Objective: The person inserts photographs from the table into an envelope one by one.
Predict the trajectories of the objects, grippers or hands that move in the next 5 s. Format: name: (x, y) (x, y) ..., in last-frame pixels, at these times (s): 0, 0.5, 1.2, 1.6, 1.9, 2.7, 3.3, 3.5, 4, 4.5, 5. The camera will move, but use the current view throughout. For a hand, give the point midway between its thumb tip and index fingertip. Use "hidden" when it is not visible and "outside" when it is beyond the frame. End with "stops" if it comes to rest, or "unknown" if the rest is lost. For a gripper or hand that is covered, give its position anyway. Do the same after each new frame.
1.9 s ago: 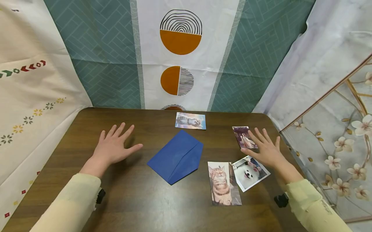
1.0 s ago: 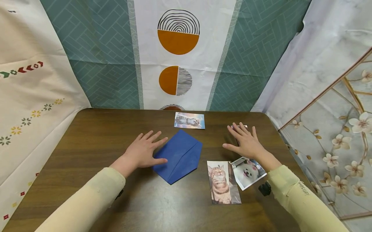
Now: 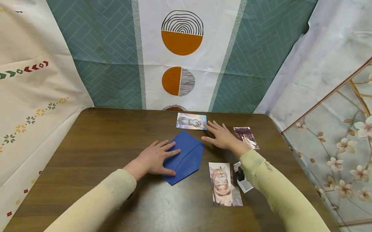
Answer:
blue envelope: (178, 158) (179, 158) (172, 157) (164, 154) (158, 151) (156, 149) stops
gray kitten photo: (192, 121) (192, 121) (195, 125) (196, 130) (198, 133) (199, 134) (199, 135) (199, 135) stops
left hand: (176, 163) (176, 164) (168, 164) unknown
right hand: (202, 131) (195, 131) (200, 134) (204, 137) (206, 136) (218, 130) (215, 132) (215, 133) (214, 133) (212, 132) (211, 131)

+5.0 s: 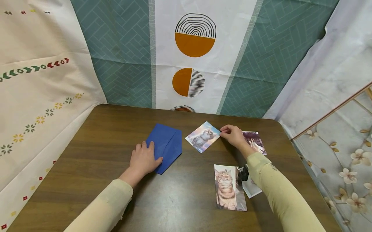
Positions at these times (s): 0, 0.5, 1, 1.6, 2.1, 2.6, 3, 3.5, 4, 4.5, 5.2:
blue envelope: (163, 148) (163, 148) (162, 147) (162, 147) (163, 146) (162, 143) (163, 139) (166, 136) (167, 136) (168, 136) (169, 134)
gray kitten photo: (203, 137) (206, 139) (206, 139) (206, 140) (206, 140) (206, 140) (203, 140) (198, 140) (193, 145) (192, 146) (189, 140)
left hand: (154, 151) (154, 151) (153, 151) (153, 148) (153, 147) (153, 144) (157, 140) (160, 138) (162, 139) (164, 139) (169, 136)
right hand: (219, 133) (220, 130) (220, 130) (219, 131) (219, 131) (219, 129) (217, 128) (211, 127) (205, 129) (202, 129) (201, 127)

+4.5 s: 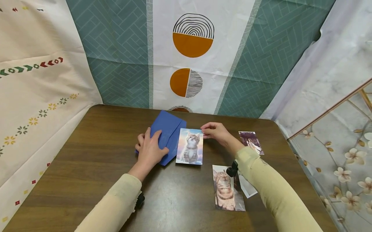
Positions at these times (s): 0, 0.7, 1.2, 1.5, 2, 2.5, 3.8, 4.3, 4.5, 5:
gray kitten photo: (190, 146) (187, 141) (187, 136) (186, 135) (183, 135) (183, 135) stops
left hand: (162, 139) (167, 137) (168, 134) stops
right hand: (200, 130) (199, 128) (198, 123) (198, 122) (194, 121) (191, 122) (187, 120) stops

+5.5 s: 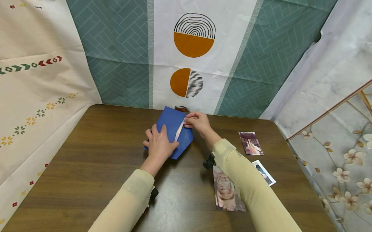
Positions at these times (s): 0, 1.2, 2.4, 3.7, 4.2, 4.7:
right hand: (183, 118) (184, 117) (215, 130) (233, 160) (234, 163) (232, 166)

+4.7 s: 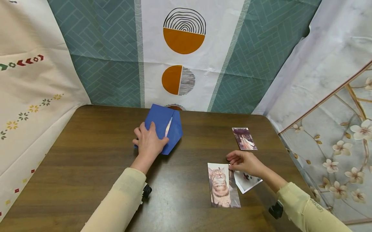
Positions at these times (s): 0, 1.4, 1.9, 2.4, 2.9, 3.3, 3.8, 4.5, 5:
orange cat photo: (224, 185) (219, 177) (219, 177) (218, 176) (219, 171) (208, 151) (194, 142) (183, 140) (182, 137)
white dog photo: (248, 177) (240, 169) (242, 172) (241, 174) (231, 178) stops
right hand: (226, 163) (222, 156) (222, 160) (222, 161) (223, 155) (222, 142) (207, 131) (192, 128) (190, 125)

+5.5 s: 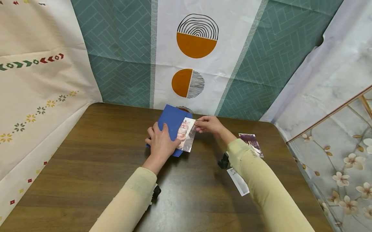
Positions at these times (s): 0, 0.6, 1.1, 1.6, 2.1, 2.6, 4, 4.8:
right hand: (193, 123) (193, 120) (192, 119) (192, 120) (190, 121) (189, 121) (184, 120) (183, 119)

